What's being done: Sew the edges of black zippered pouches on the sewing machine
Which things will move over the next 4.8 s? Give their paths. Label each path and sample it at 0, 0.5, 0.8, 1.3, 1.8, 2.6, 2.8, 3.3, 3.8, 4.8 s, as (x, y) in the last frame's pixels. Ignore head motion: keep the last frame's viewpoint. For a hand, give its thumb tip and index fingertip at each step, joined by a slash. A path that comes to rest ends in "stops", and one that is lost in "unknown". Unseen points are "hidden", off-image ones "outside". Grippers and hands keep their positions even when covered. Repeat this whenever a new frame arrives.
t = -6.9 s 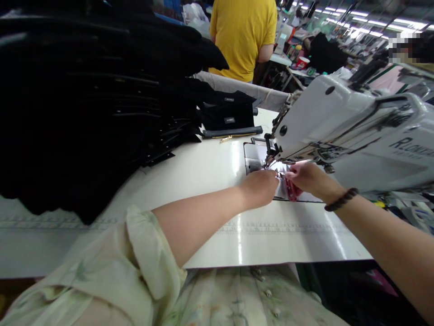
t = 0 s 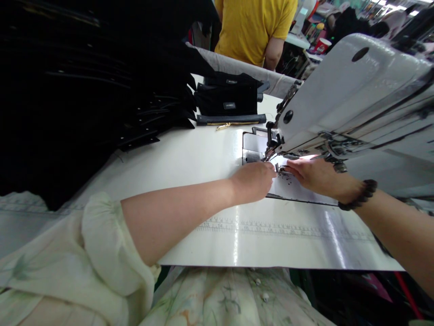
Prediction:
pink thread snips: hidden (319, 171) (326, 175) (329, 181) (333, 201) (296, 186) (289, 181) (288, 176) (304, 183) (336, 199)
green and yellow screwdriver: hidden hidden (400, 210) (400, 210) (400, 210) (400, 210) (400, 210) (400, 210) (400, 210) (369, 215)
metal sewing guide attachment: (283, 170) (289, 170) (288, 169) (289, 170) (292, 170) (281, 176) (276, 173) (278, 170) (292, 173) (292, 172)
left hand: (270, 180)/(271, 182) (269, 181)/(272, 181) (269, 180)/(276, 177) (267, 181)/(275, 180) (268, 178)/(276, 181) (274, 160)/(264, 177) (272, 157)/(263, 174) (272, 164)/(262, 180) (269, 183)/(274, 180) (265, 179)/(271, 180)
right hand: (285, 165)/(287, 170) (319, 164)/(325, 175) (332, 172)/(331, 181) (324, 185)/(319, 178) (323, 199)/(318, 198) (288, 186)/(283, 182) (284, 179)/(286, 179) (279, 173)/(285, 174) (309, 176)/(312, 184) (384, 216)/(362, 202)

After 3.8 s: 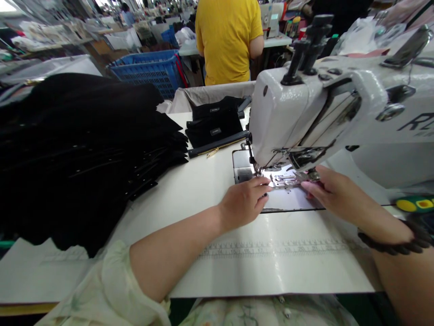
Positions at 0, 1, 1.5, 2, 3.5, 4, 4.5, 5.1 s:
pink thread snips: (310, 187) (359, 196) stops
green and yellow screwdriver: (414, 205) (413, 210) (409, 200) (399, 176) (352, 170) (352, 172) (342, 181) (350, 192)
metal sewing guide attachment: (284, 183) (285, 182) (286, 183) (303, 184) hidden (299, 185) hidden hidden
left hand: (265, 197)/(272, 193) (262, 194)/(269, 193) (263, 194)/(271, 192) (301, 185)/(307, 174) unknown
right hand: (306, 182)/(313, 189) (432, 208)/(397, 193) unknown

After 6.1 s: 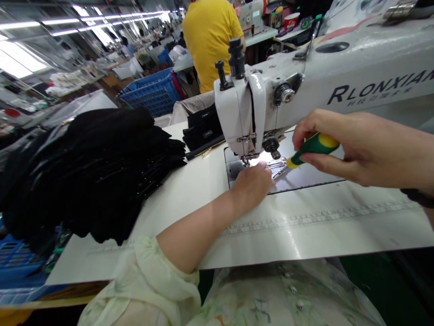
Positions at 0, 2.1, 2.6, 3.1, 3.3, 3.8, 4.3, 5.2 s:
metal sewing guide attachment: (278, 168) (274, 167) (269, 168) stops
left hand: (275, 182)/(265, 182) (254, 183)/(259, 182) (253, 177)/(257, 179) (256, 179)/(259, 181) (255, 177)/(258, 181) (266, 185)/(266, 183) (255, 178)/(256, 182) (255, 179)/(257, 180)

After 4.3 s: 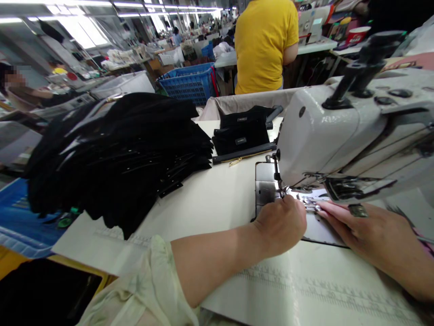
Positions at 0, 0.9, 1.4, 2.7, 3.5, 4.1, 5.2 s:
right hand: (330, 217)/(325, 211) (331, 213)/(334, 213) (330, 214)/(332, 212) (330, 216)/(325, 212) (329, 215)/(340, 225) (331, 215)/(327, 215) (327, 210)/(339, 226)

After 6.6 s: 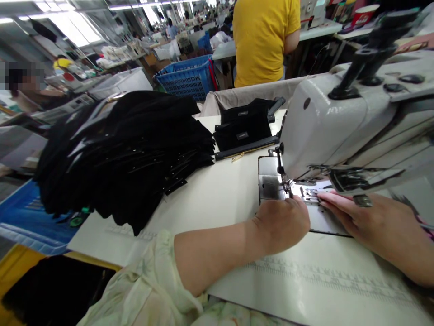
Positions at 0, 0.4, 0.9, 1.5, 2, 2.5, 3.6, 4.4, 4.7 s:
green and yellow screwdriver: (422, 223) (422, 223) (422, 223) (422, 223) (375, 221) outside (396, 190) (385, 194) (378, 187)
metal sewing guide attachment: (311, 197) (311, 196) (310, 196) (310, 197) (321, 200) (340, 203) hidden hidden (335, 201)
left hand: (293, 209)/(297, 196) (289, 208)/(294, 196) (287, 209)/(293, 197) (286, 209)/(293, 197) (286, 207)/(292, 200) (333, 203)/(330, 193) (335, 194)/(326, 189) unknown
right hand: (334, 203)/(330, 200) (330, 202)/(323, 196) (327, 197)/(331, 205) (331, 198)/(332, 207) (357, 217)/(350, 212) outside outside outside/(416, 196) outside/(401, 189)

